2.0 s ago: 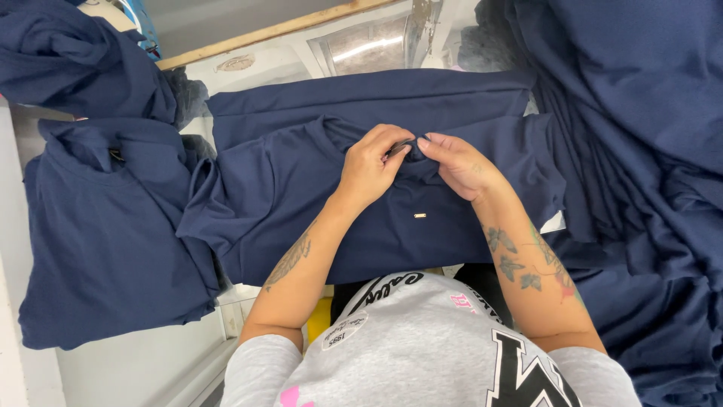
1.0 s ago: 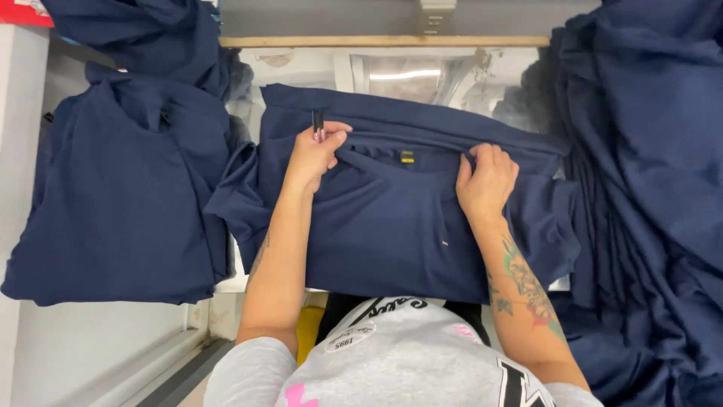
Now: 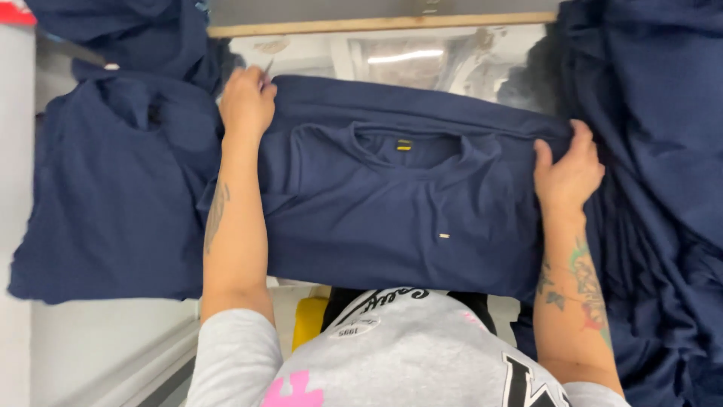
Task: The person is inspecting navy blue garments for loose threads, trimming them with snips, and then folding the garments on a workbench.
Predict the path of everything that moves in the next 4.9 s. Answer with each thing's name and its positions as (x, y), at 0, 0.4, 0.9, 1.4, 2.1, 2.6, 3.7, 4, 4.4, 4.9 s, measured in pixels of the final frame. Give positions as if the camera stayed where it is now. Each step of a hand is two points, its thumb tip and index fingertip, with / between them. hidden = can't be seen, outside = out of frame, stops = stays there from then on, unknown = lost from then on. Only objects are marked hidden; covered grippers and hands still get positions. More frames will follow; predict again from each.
navy blue T-shirt: (398, 190) (407, 201) (413, 236) (415, 245) (424, 247) (415, 237) (422, 227) (415, 213) (414, 225) (424, 197)
pink thread snips: (264, 76) (271, 79) (229, 191) (255, 204) (288, 203) hidden (359, 190) (318, 200) (265, 213) (313, 184)
left hand: (270, 90)/(264, 86) (290, 92)/(275, 65) (239, 189)/(241, 179) (254, 219)/(258, 196) (290, 208)/(296, 195) (367, 279)/(363, 280) (359, 195)/(368, 181) (435, 246)/(442, 245) (254, 215)/(258, 202) (320, 194)/(312, 160)
right hand: (537, 147)/(571, 126) (545, 143)/(566, 115) (582, 242)/(577, 229) (543, 257)/(557, 238) (511, 289)/(519, 286) (534, 335)/(548, 337) (457, 239)/(479, 206) (460, 229)/(482, 195) (558, 226)/(543, 209) (497, 182)/(513, 161)

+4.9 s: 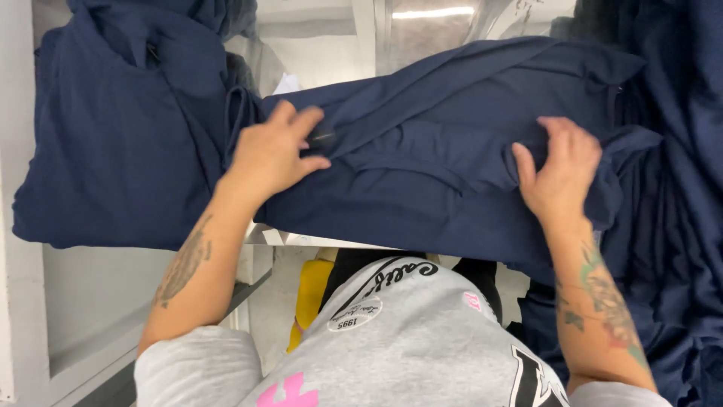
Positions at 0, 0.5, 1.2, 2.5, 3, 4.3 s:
navy blue T-shirt: (435, 158) (438, 142) (427, 140) (434, 138) (437, 137) (438, 147)
pink thread snips: (316, 139) (352, 108) (285, 115) (350, 167) (354, 165) (351, 177)
left hand: (323, 151)/(316, 113) (342, 108)/(352, 94) (279, 127)/(288, 103) (337, 171)/(353, 156) (341, 169)/(355, 157) (341, 176)/(355, 159)
right hand: (519, 146)/(541, 123) (496, 175)/(502, 161) (361, 192)/(354, 168) (372, 210)/(367, 185) (373, 209)/(368, 185) (491, 200)/(495, 184)

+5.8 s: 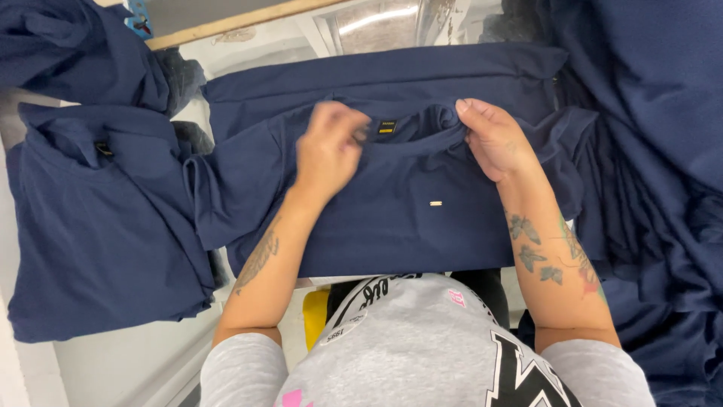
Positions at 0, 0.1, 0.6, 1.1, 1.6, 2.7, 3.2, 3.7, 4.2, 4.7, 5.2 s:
navy blue T-shirt: (395, 167) (400, 178) (394, 165) (392, 166) (398, 163) (324, 166) (286, 167) (323, 169) (374, 193) (385, 199) (385, 188)
pink thread snips: (361, 133) (391, 168) (371, 146) (353, 126) (278, 153) (100, 216) stops
left hand: (352, 135)/(367, 123) (386, 159)/(397, 148) (367, 151)/(368, 148) (358, 127)/(356, 119) (384, 179)/(385, 181) (371, 186)/(350, 147) (374, 170)/(374, 145) (411, 236)/(406, 214) (410, 207)/(426, 199) (414, 202)/(429, 198) (411, 210)/(425, 215)

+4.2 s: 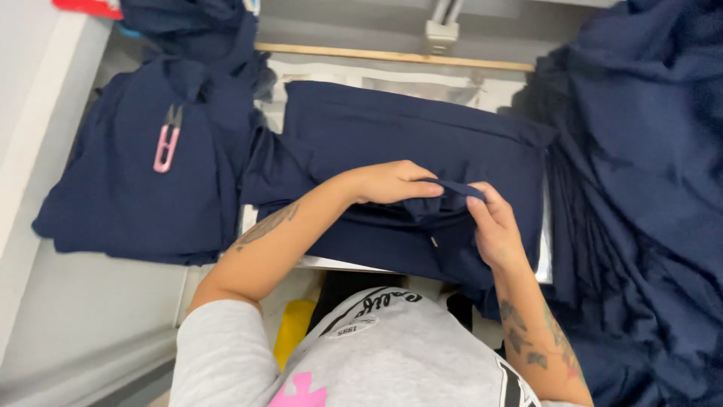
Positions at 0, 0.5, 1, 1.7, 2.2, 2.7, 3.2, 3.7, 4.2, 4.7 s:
navy blue T-shirt: (407, 181) (414, 187) (418, 177) (424, 173) (422, 182) (419, 181) (420, 178) stops
left hand: (439, 188)/(448, 192) (440, 188)/(449, 193) (436, 195)/(445, 204) (442, 207)/(443, 212) (435, 193)/(432, 199) (415, 178)/(411, 180) (431, 206)/(414, 187) (407, 183)/(418, 184) (406, 200)/(411, 202) (403, 203)/(409, 204)
right hand: (470, 198)/(459, 193) (464, 199)/(454, 190) (454, 212)/(446, 207) (447, 212)/(441, 214) (456, 213)/(445, 208) (472, 209)/(468, 212) (490, 227)/(486, 216) (424, 209)/(433, 177) (457, 158)/(465, 175) (438, 174)/(443, 177)

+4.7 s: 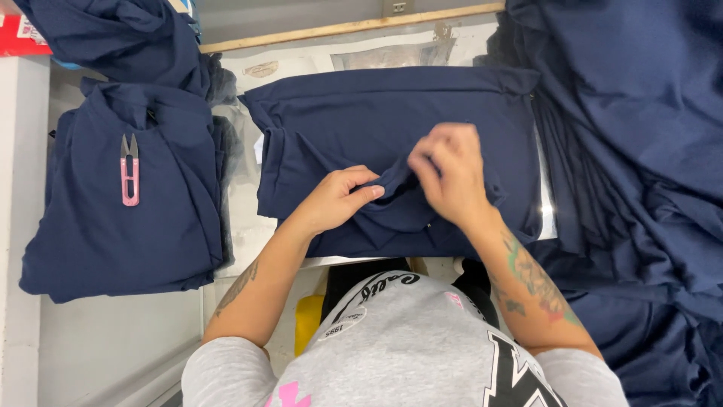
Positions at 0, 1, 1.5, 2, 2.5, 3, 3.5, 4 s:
pink thread snips: (130, 172) (130, 172) (130, 172) (105, 155) (364, 177) (390, 232) (399, 235) (406, 231)
left hand: (381, 189)/(388, 189) (377, 191)/(387, 184) (369, 196)/(369, 173) (119, 165)/(110, 151) (355, 185)/(366, 166) (398, 243)/(403, 223) (399, 247)/(402, 223) (385, 245)/(403, 225)
right hand: (410, 153)/(416, 155) (388, 180)/(392, 170) (390, 177)/(387, 179) (388, 180)/(382, 183) (396, 182)/(391, 188) (427, 229)/(428, 230) (427, 222)/(429, 224) (434, 217)/(432, 225)

